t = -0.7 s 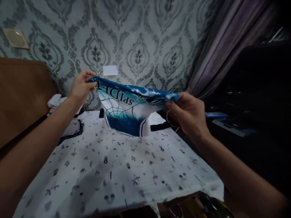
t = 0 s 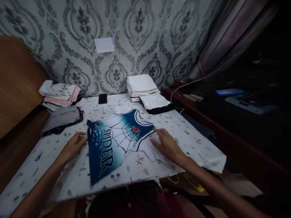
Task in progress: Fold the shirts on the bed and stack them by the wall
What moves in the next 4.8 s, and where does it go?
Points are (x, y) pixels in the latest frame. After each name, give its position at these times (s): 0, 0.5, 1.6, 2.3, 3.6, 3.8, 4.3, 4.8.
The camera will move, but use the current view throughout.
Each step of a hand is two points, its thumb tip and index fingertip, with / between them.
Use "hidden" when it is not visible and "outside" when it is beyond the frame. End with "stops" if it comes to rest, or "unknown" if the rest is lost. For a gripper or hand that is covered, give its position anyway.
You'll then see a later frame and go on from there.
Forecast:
blue and white Spider T-shirt: (121, 139) (124, 138) (119, 142) (118, 133) (115, 129) (115, 131) (110, 129) (117, 132)
left hand: (88, 136)/(85, 135) (96, 154)/(89, 154) (90, 121)/(89, 120) (86, 115)/(89, 113) (97, 133)/(99, 128) (101, 138)/(102, 130) (87, 152)/(92, 146) (89, 164)/(93, 159)
right hand: (151, 140)/(150, 132) (159, 144)/(164, 148) (130, 108)/(131, 108) (131, 101)/(132, 102) (91, 117)/(89, 115) (91, 117)/(89, 115) (112, 146)/(107, 144) (149, 170)/(144, 165)

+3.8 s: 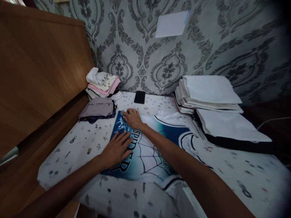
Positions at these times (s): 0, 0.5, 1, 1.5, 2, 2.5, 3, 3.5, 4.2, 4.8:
blue and white Spider T-shirt: (151, 148) (150, 147) (155, 155) (158, 157) (161, 156) (159, 160) (160, 160) (156, 157) (150, 151) (148, 152)
left hand: (130, 149)/(133, 138) (113, 163)/(119, 155) (112, 181)/(116, 172) (135, 163)/(134, 156) (148, 170)/(152, 164) outside outside (187, 153)/(189, 143) (147, 129)/(147, 121) (143, 120)/(145, 116)
right hand: (123, 115)/(122, 111) (143, 169)/(136, 161) outside outside outside outside outside (195, 147)/(187, 142) (172, 121)/(168, 118) (175, 113)/(176, 110)

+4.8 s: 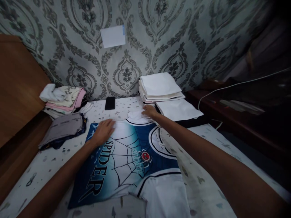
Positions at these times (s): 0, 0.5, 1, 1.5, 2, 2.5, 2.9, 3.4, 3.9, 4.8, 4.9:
blue and white Spider T-shirt: (126, 157) (125, 158) (124, 162) (124, 163) (125, 160) (125, 159) (125, 161) (125, 161) (126, 162) (127, 168) (127, 166)
left hand: (113, 128)/(115, 123) (95, 126)/(95, 127) (91, 140)/(93, 140) (91, 139)/(94, 137) (89, 137)/(92, 137) (88, 141)/(90, 141) (86, 133)/(87, 132) (106, 131)/(108, 129) (149, 139)/(151, 141) (147, 142)/(149, 143) (140, 135)/(142, 133)
right hand: (141, 112)/(142, 109) (144, 110)/(143, 107) (159, 146)/(154, 145) (155, 124)/(155, 121) (155, 122)/(152, 120) (142, 139)/(136, 140) (132, 135)/(131, 136) (145, 126)/(139, 122) (161, 125)/(155, 125) (163, 124)/(156, 120) (158, 124)/(152, 120)

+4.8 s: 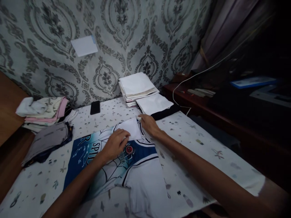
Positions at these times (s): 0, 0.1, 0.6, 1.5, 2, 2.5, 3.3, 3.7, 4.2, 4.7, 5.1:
blue and white Spider T-shirt: (113, 163) (113, 161) (113, 161) (112, 158) (112, 159) (113, 158) (113, 159) (111, 159) (110, 157) (109, 145) (110, 147)
left hand: (127, 136)/(129, 136) (120, 131)/(123, 129) (121, 136)/(119, 125) (109, 130)/(113, 124) (94, 133)/(99, 131) (71, 143)/(78, 140) (104, 170)/(111, 160) (89, 203)/(105, 189) (68, 187)/(73, 181) (73, 165)/(72, 161) (75, 163)/(74, 160)
right hand: (141, 118)/(137, 116) (137, 119)/(132, 116) (124, 130)/(125, 121) (126, 131)/(124, 129) (118, 133)/(113, 124) (114, 136)/(109, 132) (138, 147)/(133, 146) (172, 192)/(152, 186) (151, 165)/(148, 168) (138, 135)/(143, 136) (139, 135)/(140, 133)

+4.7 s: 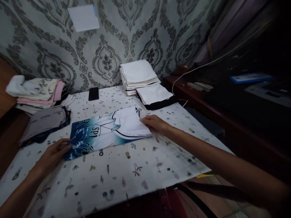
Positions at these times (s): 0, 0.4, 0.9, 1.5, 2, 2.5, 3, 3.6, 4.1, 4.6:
left hand: (75, 145)/(73, 142) (76, 143)/(74, 141) (90, 141)/(89, 135) (91, 146)/(86, 151) (90, 142)/(87, 145) (77, 146)/(72, 152) (71, 150)/(70, 151) (94, 155)/(89, 136) (111, 137)/(108, 120) (135, 123)/(132, 114)
right hand: (138, 121)/(143, 123) (139, 121)/(139, 120) (150, 137)/(150, 127) (154, 140)/(148, 134) (154, 140)/(149, 136) (121, 138)/(117, 131) (120, 139)/(117, 131) (120, 139)/(116, 131) (129, 137)/(125, 132) (147, 138)/(143, 128)

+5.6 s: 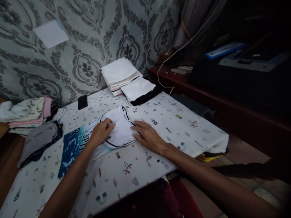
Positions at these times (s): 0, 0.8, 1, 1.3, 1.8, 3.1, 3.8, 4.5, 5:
blue and white Spider T-shirt: (96, 134) (95, 137) (95, 137) (97, 136) (97, 137) (94, 134) (107, 131) (108, 132) (105, 133)
left hand: (114, 125)/(113, 124) (118, 130)/(116, 119) (123, 134)/(119, 122) (122, 135)/(118, 121) (86, 155)/(81, 141) (66, 123)/(70, 120) (96, 118)/(98, 117) (98, 117)/(100, 118) (92, 115)/(96, 116)
right hand: (134, 134)/(131, 128) (126, 121)/(120, 115) (110, 124)/(108, 117) (111, 129)/(109, 123) (110, 132)/(110, 123) (73, 155)/(71, 155) (98, 150)/(99, 149) (103, 149)/(104, 148) (103, 138)/(101, 134)

